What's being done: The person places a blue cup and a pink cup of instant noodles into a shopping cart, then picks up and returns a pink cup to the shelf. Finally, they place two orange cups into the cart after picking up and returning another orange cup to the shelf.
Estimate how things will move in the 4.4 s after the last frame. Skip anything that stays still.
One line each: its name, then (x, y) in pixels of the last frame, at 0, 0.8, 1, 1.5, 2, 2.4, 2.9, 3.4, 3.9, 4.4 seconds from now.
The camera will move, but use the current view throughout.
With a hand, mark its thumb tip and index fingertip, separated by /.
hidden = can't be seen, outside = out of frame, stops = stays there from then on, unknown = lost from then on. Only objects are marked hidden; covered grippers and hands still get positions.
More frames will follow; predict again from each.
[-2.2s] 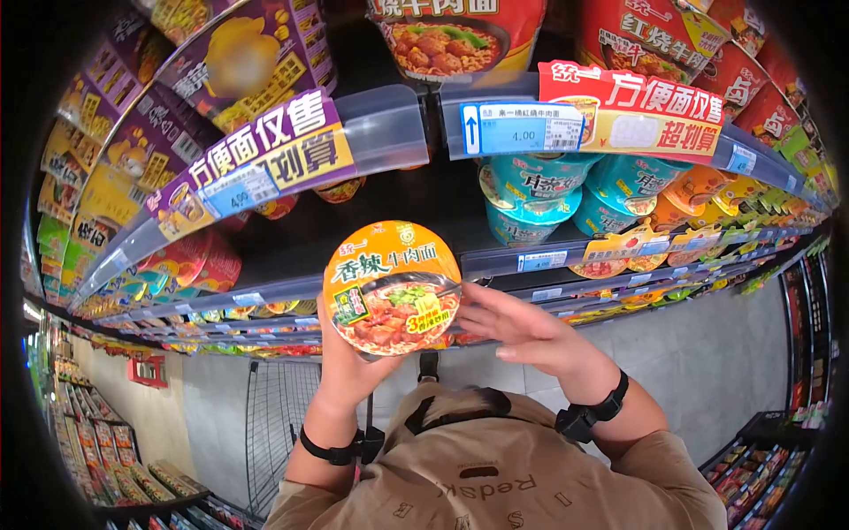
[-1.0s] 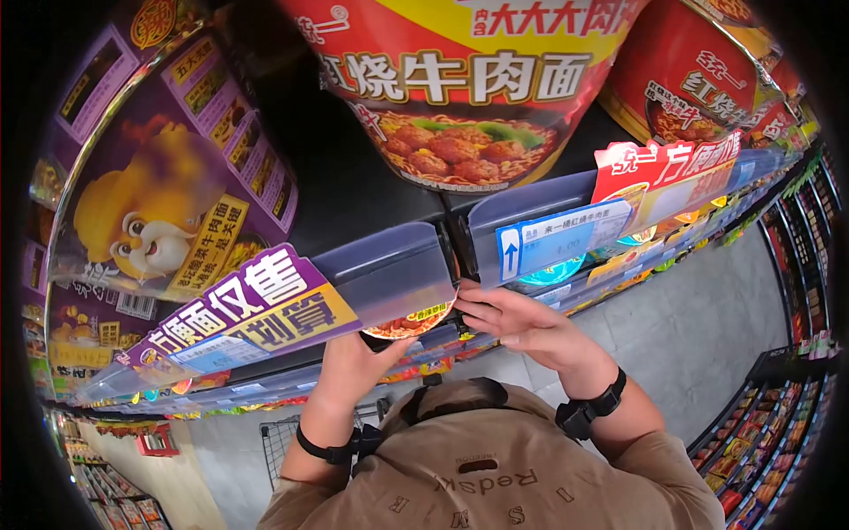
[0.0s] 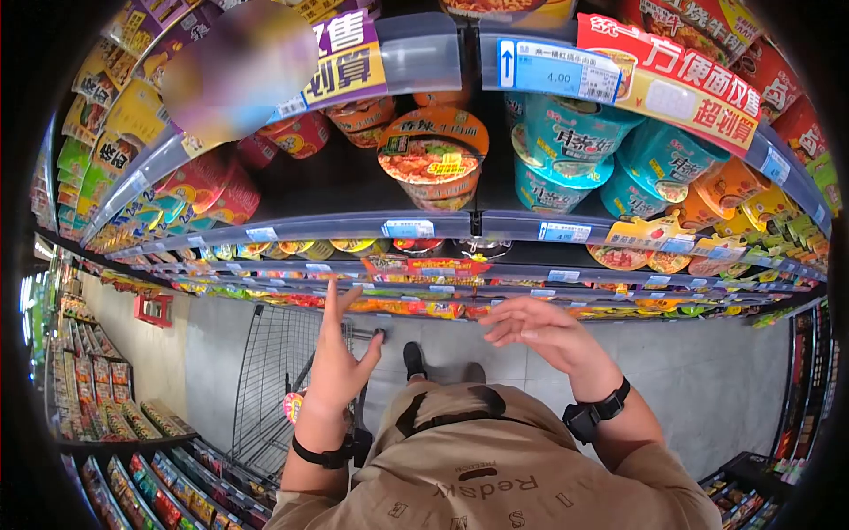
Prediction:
pink instant noodle cup: (295, 407) (295, 407) (295, 407) (295, 407) (295, 407) (295, 407) (297, 409) (306, 408) (278, 423) (243, 469)
left hand: (377, 339)/(329, 279) (258, 440)/(254, 424) (246, 467)/(239, 455) (240, 504)/(230, 495) (247, 510)/(238, 501) (243, 492)/(236, 482) (276, 440)/(275, 431) (294, 430)/(296, 422) (262, 452)/(257, 440) (236, 504)/(209, 486)
right hand: (526, 333)/(493, 310) (350, 407)/(334, 393) (305, 437)/(294, 425) (252, 481)/(250, 473) (260, 469)/(261, 467) (256, 427)/(258, 428) (287, 403)/(293, 400) (292, 405)/(298, 403) (272, 418)/(277, 418) (234, 470)/(239, 470)

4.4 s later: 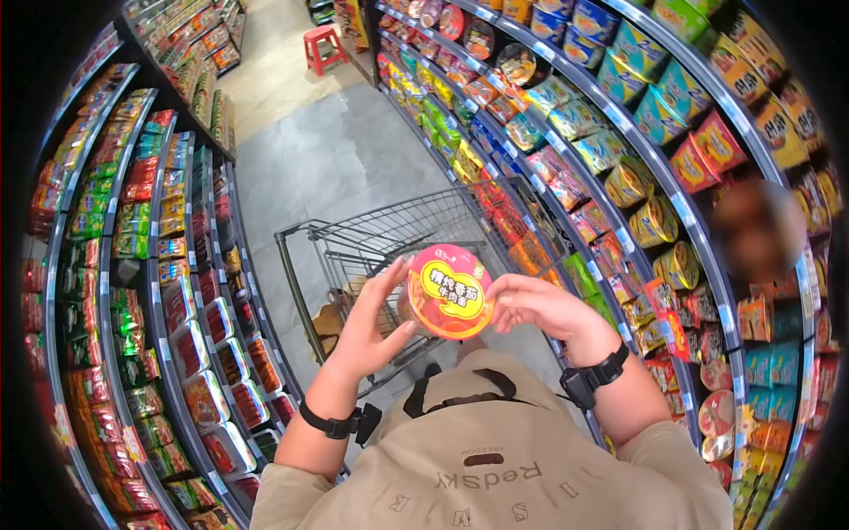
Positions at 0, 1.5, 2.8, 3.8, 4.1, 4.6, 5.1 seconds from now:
pink instant noodle cup: (450, 291) (679, 321) (720, 236) (722, 219) stops
left hand: (414, 325)/(402, 263) (689, 353)/(697, 286) (721, 238)/(729, 210) (709, 220)/(716, 192) (712, 221)/(720, 189) (671, 269)/(681, 237) (623, 304)/(634, 271)
right hand: (502, 298)/(489, 300) (716, 373)/(704, 337) (755, 277)/(751, 248) (749, 266)/(743, 240) (756, 288)/(748, 255) (729, 347)/(721, 326) (694, 365)/(690, 351)

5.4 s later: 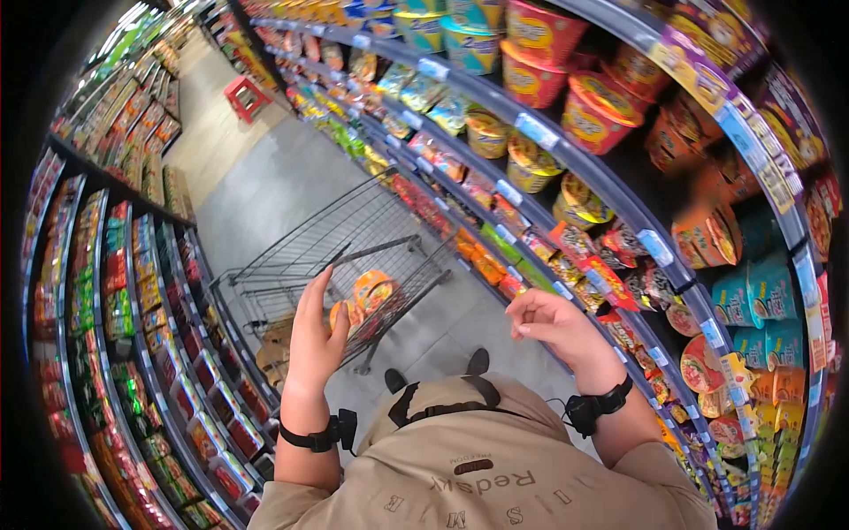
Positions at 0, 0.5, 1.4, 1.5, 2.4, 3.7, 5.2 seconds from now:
orange instant noodle cup: (375, 289) (375, 289) (375, 289) (375, 289) (372, 288) (300, 305) (453, 264)
left hand: (340, 308)/(328, 269) (233, 368)/(217, 344) (223, 371)/(213, 350) (224, 364)/(215, 343) (337, 300)/(337, 292) (259, 310)/(260, 288) (434, 313)/(414, 210)
right hand: (520, 332)/(510, 316) (337, 361)/(327, 350) (280, 356)/(279, 345) (280, 346)/(280, 335) (378, 270)/(377, 277) (309, 285)/(313, 296) (518, 300)/(510, 274)

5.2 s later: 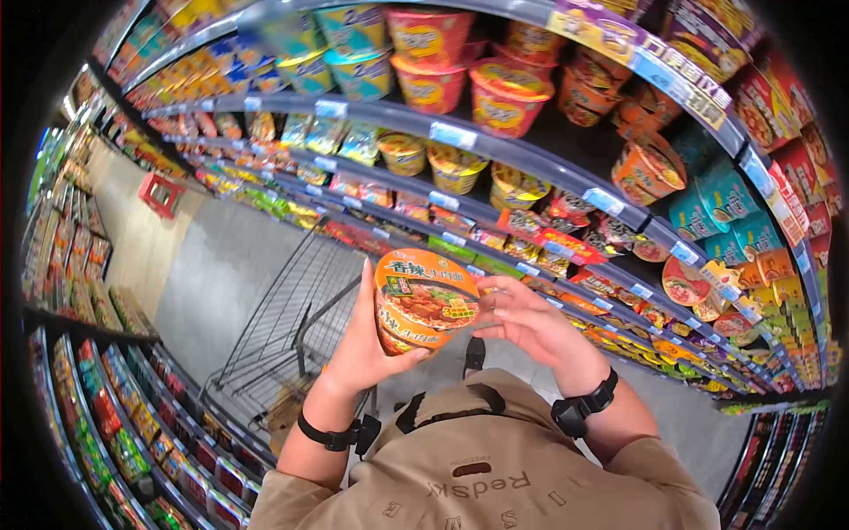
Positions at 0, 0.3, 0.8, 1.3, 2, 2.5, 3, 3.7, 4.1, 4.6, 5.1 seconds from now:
orange instant noodle cup: (423, 299) (529, 218) (605, 139) (593, 128) (585, 137) stops
left hand: (427, 354)/(366, 263) (532, 273)/(477, 180) (595, 193)/(561, 117) (584, 166)/(555, 102) (580, 158)/(566, 113) (566, 163)/(556, 107) (512, 208)/(512, 161) (315, 335)/(300, 302) (240, 440)/(222, 423) (245, 466)/(231, 452) (264, 424)/(254, 412)
right hand: (500, 310)/(481, 288) (594, 280)/(573, 234) (658, 236)/(642, 173) (642, 205)/(628, 151) (624, 198)/(621, 151) unknown

